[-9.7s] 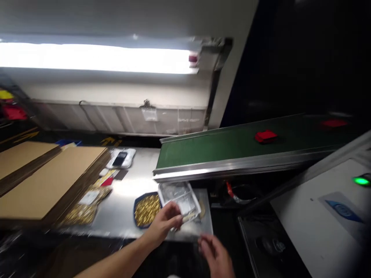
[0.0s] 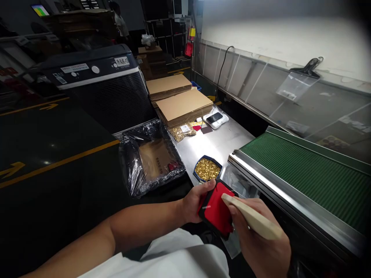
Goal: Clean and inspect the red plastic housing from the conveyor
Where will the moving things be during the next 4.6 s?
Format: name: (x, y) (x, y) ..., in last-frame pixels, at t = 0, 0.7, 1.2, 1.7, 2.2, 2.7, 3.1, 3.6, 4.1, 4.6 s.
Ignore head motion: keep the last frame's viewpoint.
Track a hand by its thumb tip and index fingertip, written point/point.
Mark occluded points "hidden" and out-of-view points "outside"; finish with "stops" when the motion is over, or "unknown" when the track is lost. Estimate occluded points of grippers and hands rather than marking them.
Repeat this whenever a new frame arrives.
red and black plastic housing: (219, 209) (215, 218) (221, 219) (225, 241) (234, 235) (233, 236) (231, 240) (222, 241) (212, 230) (206, 215)
pale wooden hand tool: (252, 217) (240, 242) (248, 241) stops
left hand: (213, 180)/(230, 196) (205, 191)/(221, 189) (228, 263)/(219, 194) (224, 228)/(242, 223) outside/(245, 212) outside/(244, 211) outside/(243, 215) (212, 234)/(226, 212) (196, 203)/(218, 211) (192, 191)/(212, 200)
right hand: (234, 216)/(236, 210) (237, 238)/(246, 246) (241, 231)/(227, 215) (233, 249)/(231, 225) (241, 249)/(247, 223) (253, 251)/(247, 225) (268, 242)/(249, 227) (227, 226)/(229, 224) (225, 221)/(225, 222) (228, 224)/(229, 223)

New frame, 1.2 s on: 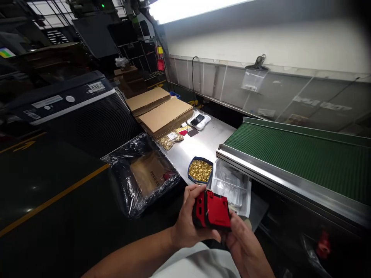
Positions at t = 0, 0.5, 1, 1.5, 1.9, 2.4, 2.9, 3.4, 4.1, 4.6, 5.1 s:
red and black plastic housing: (212, 211) (218, 231) (225, 221) (223, 223) (223, 227) (214, 231) (207, 224) (200, 212) (206, 219) (211, 228) (205, 221)
metal nail clipper: hidden hidden hidden hidden hidden hidden (230, 215) (233, 216) (233, 214) (236, 215) (242, 218)
left hand: (222, 250)/(205, 188) (211, 217)/(233, 209) (224, 268)/(230, 197) (227, 276)/(228, 197) outside/(229, 201) (201, 225)/(217, 204) (186, 202)/(212, 205) (181, 192)/(205, 196) (208, 271)/(216, 197) outside/(223, 204) (209, 268)/(214, 198)
right hand: (233, 217)/(221, 206) (227, 236)/(223, 214) (232, 233)/(236, 208) (242, 232)/(237, 209) (255, 219)/(240, 211) (230, 219)/(232, 217) (228, 215)/(228, 216) (232, 217)/(233, 216) (232, 216)/(231, 218) (237, 217)/(235, 216) (246, 212)/(250, 208)

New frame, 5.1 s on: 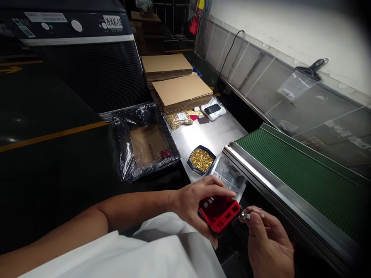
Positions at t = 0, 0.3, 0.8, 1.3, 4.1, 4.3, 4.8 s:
red and black plastic housing: (220, 212) (220, 214) (223, 218) (223, 222) (189, 213) (191, 216) (193, 219)
metal nail clipper: (245, 216) (265, 220) (265, 227) (272, 233) hidden (210, 192) (215, 195)
left hand: (215, 253)/(238, 195) (216, 249)/(239, 199) (218, 252)/(244, 205) (216, 257)/(244, 209) (199, 190)/(199, 206) (203, 191)/(204, 207) (203, 219)/(209, 201)
right hand: (253, 214)/(255, 211) (268, 225)/(273, 212) (262, 231)/(271, 225) (269, 234)/(275, 229) unknown

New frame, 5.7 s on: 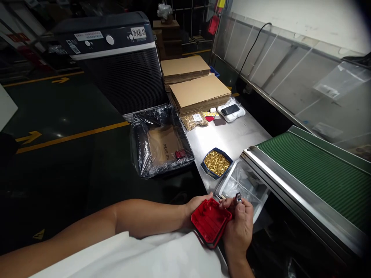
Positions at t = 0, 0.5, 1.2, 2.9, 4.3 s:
red and black plastic housing: (210, 222) (216, 220) (218, 225) (208, 192) (219, 202)
metal nail clipper: (238, 199) (236, 206) (225, 205) (226, 217) hidden
left hand: (214, 190)/(220, 208) (212, 179)/(229, 201) (219, 183)/(234, 202) (197, 168)/(222, 184) (214, 171)/(224, 176)
right hand: (241, 205)/(237, 201) (237, 216)/(239, 203) (226, 213)/(224, 207) (225, 213)/(226, 217) (237, 209)/(221, 193)

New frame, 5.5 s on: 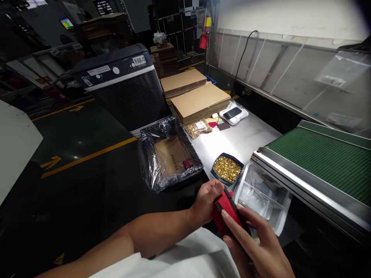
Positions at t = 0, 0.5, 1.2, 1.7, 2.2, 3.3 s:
red and black plastic housing: (230, 217) (226, 230) (230, 233) (246, 234) (253, 233) (250, 232)
left hand: (222, 183)/(225, 195) (235, 193)/(232, 208) (241, 190)/(250, 213) (242, 189)/(244, 206) (259, 212)/(253, 218) (255, 214)/(246, 218)
right hand: (232, 237)/(227, 215) (221, 241)/(224, 207) (222, 253)/(250, 204) (230, 243)/(277, 216) unknown

